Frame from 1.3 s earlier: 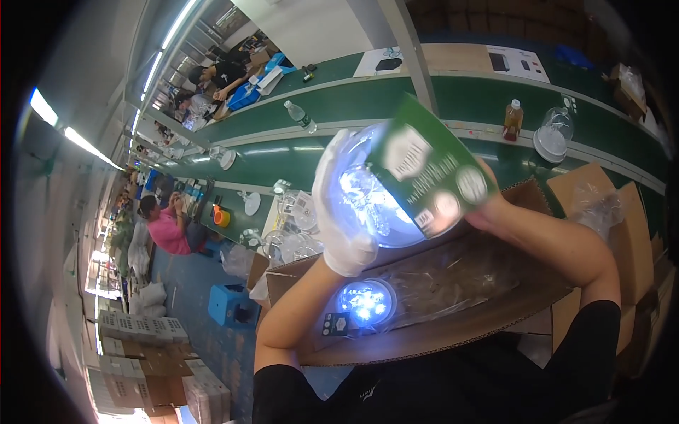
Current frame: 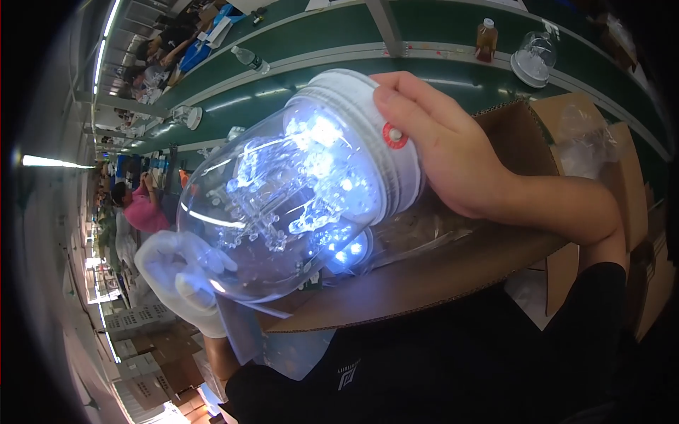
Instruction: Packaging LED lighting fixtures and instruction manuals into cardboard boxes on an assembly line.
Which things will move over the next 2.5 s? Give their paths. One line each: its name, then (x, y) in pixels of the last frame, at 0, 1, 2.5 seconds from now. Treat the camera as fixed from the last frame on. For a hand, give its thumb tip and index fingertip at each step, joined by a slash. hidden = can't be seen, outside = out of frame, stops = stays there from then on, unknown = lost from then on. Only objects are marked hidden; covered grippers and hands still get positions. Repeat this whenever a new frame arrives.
clear dome LED lamp with green tag: (302, 189) (382, 232) (404, 221)
left hand: (176, 278)/(170, 232) (379, 240)/(363, 238) (396, 228)/(402, 225)
right hand: (379, 92)/(354, 106) (433, 194)/(427, 191) (438, 188)/(427, 187)

